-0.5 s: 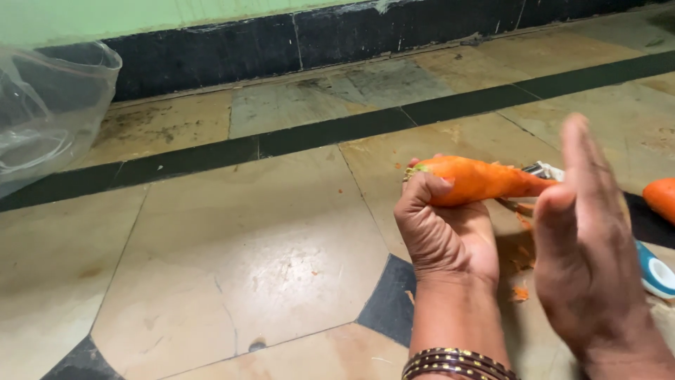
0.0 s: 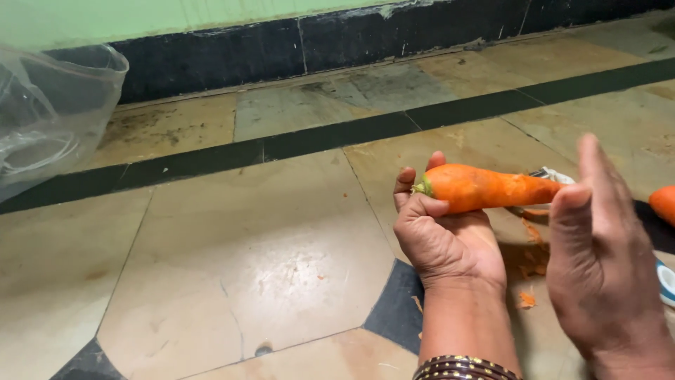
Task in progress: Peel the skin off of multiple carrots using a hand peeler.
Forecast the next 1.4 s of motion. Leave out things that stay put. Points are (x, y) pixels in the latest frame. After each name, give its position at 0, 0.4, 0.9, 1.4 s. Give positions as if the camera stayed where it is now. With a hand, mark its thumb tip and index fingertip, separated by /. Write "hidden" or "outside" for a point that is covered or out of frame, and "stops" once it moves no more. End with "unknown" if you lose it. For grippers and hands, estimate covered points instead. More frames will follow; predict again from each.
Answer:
orange carrot with green stem end: (483, 189) (484, 207) (485, 217) (491, 194)
left hand: (443, 205)/(411, 168) (423, 198)/(423, 188) (392, 186)/(430, 174) (400, 170)/(438, 168)
right hand: (556, 197)/(586, 148) (519, 214)/(500, 171) (515, 217)/(478, 181) (531, 228)/(520, 168)

